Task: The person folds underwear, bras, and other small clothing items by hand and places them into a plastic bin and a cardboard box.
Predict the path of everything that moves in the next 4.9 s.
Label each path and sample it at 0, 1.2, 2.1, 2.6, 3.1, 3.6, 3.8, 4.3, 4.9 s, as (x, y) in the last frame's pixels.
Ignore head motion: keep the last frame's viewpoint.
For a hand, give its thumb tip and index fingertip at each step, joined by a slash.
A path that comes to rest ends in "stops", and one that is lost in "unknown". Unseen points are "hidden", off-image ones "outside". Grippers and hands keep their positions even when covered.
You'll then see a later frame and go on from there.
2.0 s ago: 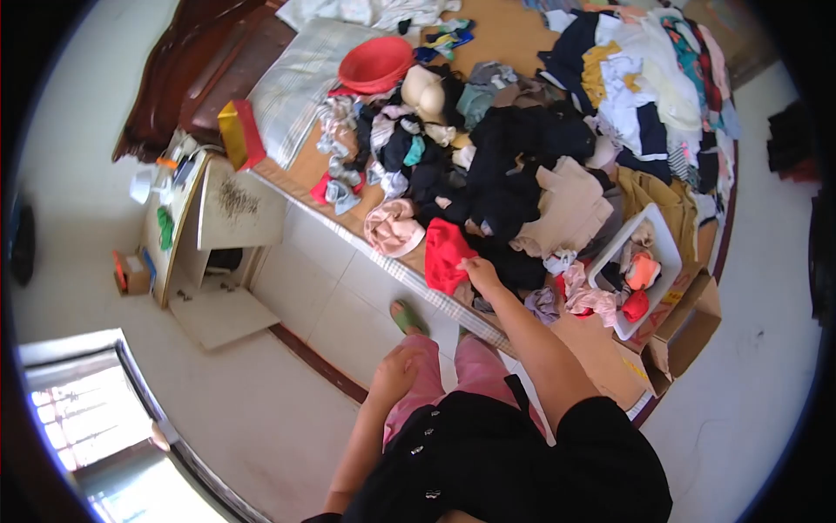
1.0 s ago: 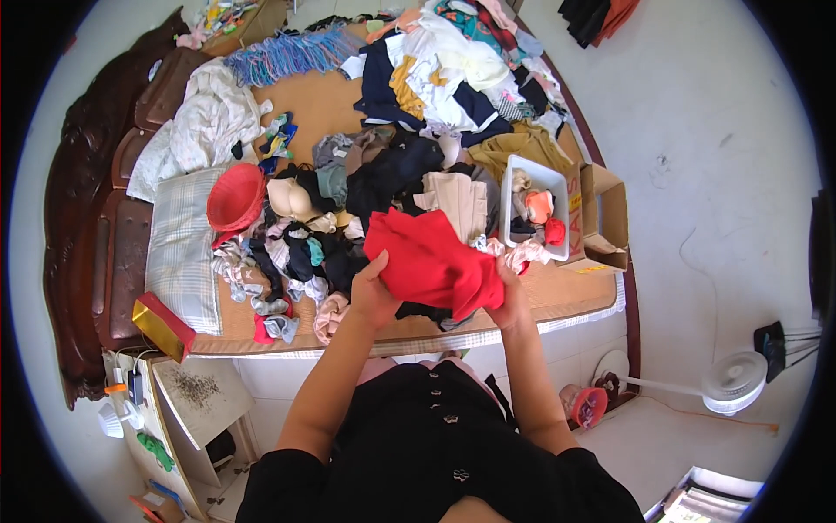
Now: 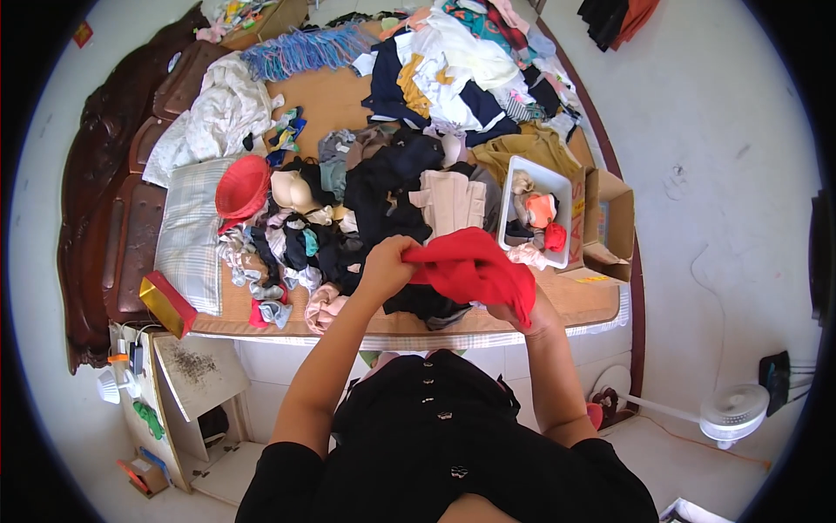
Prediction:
red underwear: (473, 268) (373, 279) (399, 305) (388, 275) (398, 255) (405, 266) (410, 231) (411, 288) (420, 266)
left hand: (416, 263)/(417, 243) (356, 266)/(372, 265) (359, 366)/(356, 356) (323, 290)/(314, 284) (319, 279)/(312, 274) (356, 243)/(347, 253) (415, 267)/(398, 250) (400, 272)/(407, 247) (411, 284)/(413, 249)
right hand: (488, 279)/(480, 271) (381, 289)/(380, 269) (466, 288)/(471, 275) (473, 263)/(484, 255) (485, 255)/(498, 247) (456, 223)/(465, 231) (412, 248)/(417, 253) (421, 270)/(414, 232) (439, 262)/(422, 245)

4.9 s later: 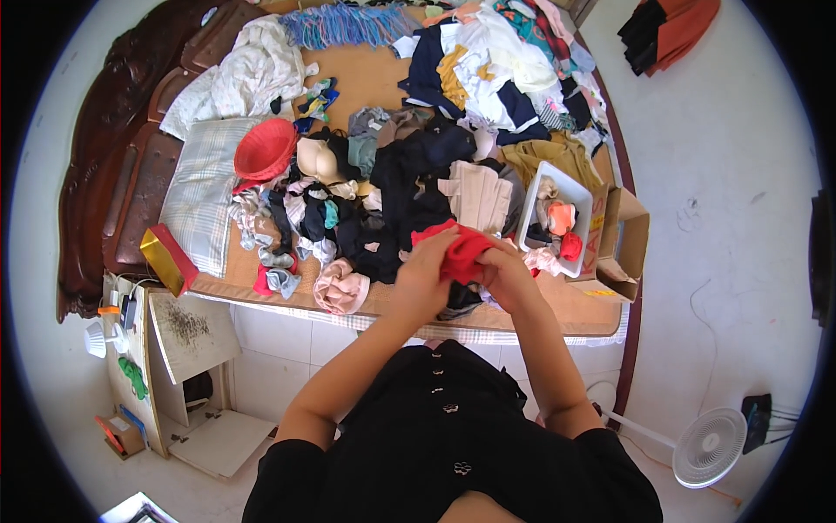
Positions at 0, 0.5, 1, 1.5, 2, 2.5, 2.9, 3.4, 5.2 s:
red underwear: (461, 252) (429, 259) (456, 284) (452, 293) (447, 288) (439, 252) (440, 256) (446, 268) (566, 227)
pale pink lace underwear: (541, 261) (541, 261) (541, 261) (541, 261) (541, 261) (541, 261) (541, 261) (541, 261) (534, 216)
left hand: (449, 269)/(460, 233) (420, 200)/(414, 192) (459, 282)/(453, 249) (449, 277)/(447, 266) (439, 287)/(471, 301) (453, 269)/(439, 246) (461, 281)/(451, 253) (414, 257)/(437, 249) (462, 257)/(476, 263)
right hand: (480, 250)/(463, 232) (431, 328)/(429, 311) (454, 262)/(455, 256) (450, 263)/(442, 269) (464, 300)/(456, 289) (452, 260)/(457, 258) (457, 263)/(457, 258) (483, 248)/(474, 251) (539, 258)/(528, 261)

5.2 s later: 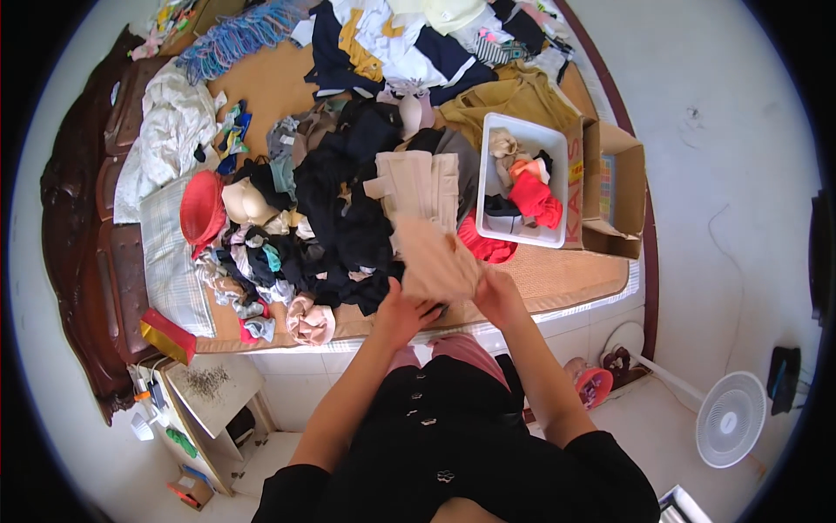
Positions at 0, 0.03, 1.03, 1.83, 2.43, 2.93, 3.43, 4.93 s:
pale pink lace underwear: (436, 261) (429, 271) (403, 289) (437, 275) (408, 279) (396, 324) (379, 303) (390, 285)
left hand: (400, 283)/(421, 280) (392, 277)/(418, 270) (335, 265)/(354, 254) (411, 291)/(412, 278) (403, 281)/(404, 265) (381, 313)/(384, 306) (309, 295)/(314, 284) (378, 291)/(380, 266)
right hand: (492, 265)/(479, 272) (493, 278)/(480, 289) (474, 299)/(503, 286) (475, 288)/(476, 248) (477, 305)/(490, 285) (426, 321)/(422, 303) (450, 329)/(446, 296) (411, 274)/(414, 249)

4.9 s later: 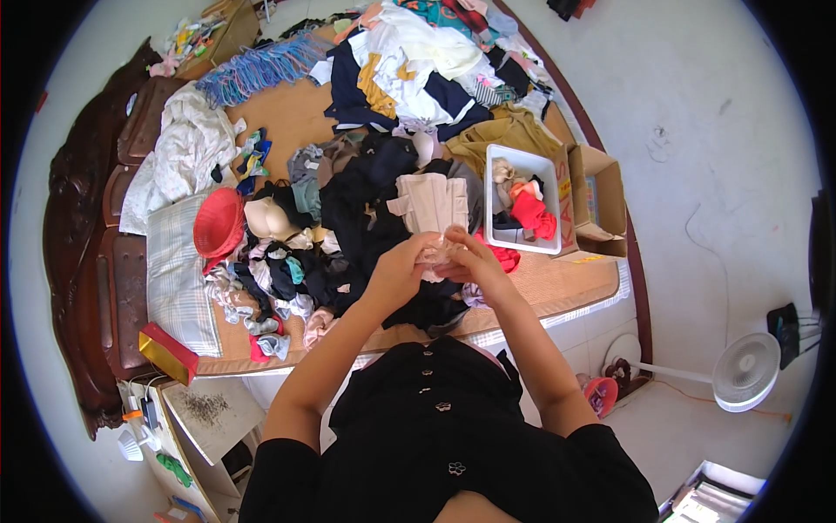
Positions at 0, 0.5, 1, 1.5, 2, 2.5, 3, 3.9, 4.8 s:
pale pink lace underwear: (438, 258) (437, 280) (444, 250) (432, 259) (459, 274) (456, 301) (447, 319) (445, 258) (449, 275)
left hand: (429, 261)/(435, 235) (428, 258)/(445, 249) (424, 257)/(427, 237) (401, 223)/(404, 218) (454, 286)/(449, 279) (449, 291)/(460, 280) (442, 310)/(456, 290) (456, 278)/(426, 235) (433, 266)/(445, 261)
right hand: (454, 249)/(450, 236) (452, 269)/(450, 253) (467, 247)/(455, 234) (436, 309)/(435, 283) (451, 262)/(448, 257) (453, 264)/(440, 269) (458, 317)/(452, 314) (451, 263)/(456, 264) (470, 253)/(467, 260)

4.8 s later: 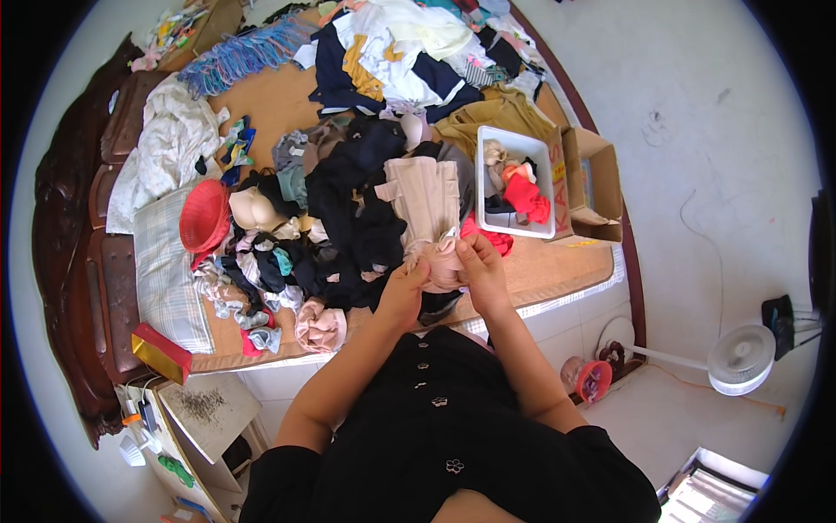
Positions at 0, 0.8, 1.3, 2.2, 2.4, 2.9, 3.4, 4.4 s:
pale pink lace underwear: (440, 264) (429, 284) (430, 289) (515, 192) (515, 192) (515, 192) (515, 192) hidden
black lace underwear: hidden hidden hidden (432, 269) (436, 267) (442, 245) (441, 210) (507, 192)
left hand: (424, 257)/(436, 251) (419, 275)/(422, 261) (444, 291)/(438, 275) (397, 255)/(390, 244) (429, 252)/(430, 254) (426, 272)/(422, 264) (421, 215)/(411, 196) (514, 232)/(505, 176)
right hand: (462, 243)/(460, 250) (446, 253)/(432, 262) (452, 254)/(442, 265) (517, 223)/(513, 224) (481, 265)/(473, 270) (447, 242)/(437, 237) (475, 202)/(460, 180) (530, 162)/(521, 142)

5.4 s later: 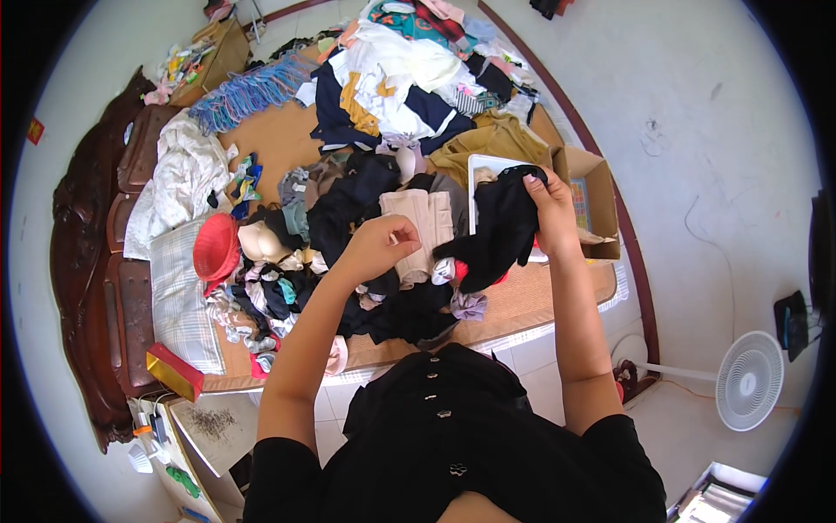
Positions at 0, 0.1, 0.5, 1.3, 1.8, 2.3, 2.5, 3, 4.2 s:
black lace underwear: (500, 229) (506, 219) (495, 237) (483, 235) (496, 211) (438, 249) (446, 266) (509, 233) (468, 207)
left hand: (417, 248)/(413, 242) (426, 249)/(425, 235) (465, 255)/(457, 221) (414, 229)/(411, 211) (446, 236)/(448, 226) (468, 221)/(466, 215) (472, 215)/(466, 208) (465, 261)/(464, 250) (394, 157)/(406, 150)
right hand: (526, 175)/(516, 174) (522, 179)/(512, 178) (526, 181)/(513, 180) (535, 181)/(520, 176) (544, 178)/(532, 170) (456, 242)/(466, 185) (458, 237)/(463, 216) (554, 177)/(540, 176) (578, 172)/(567, 176)

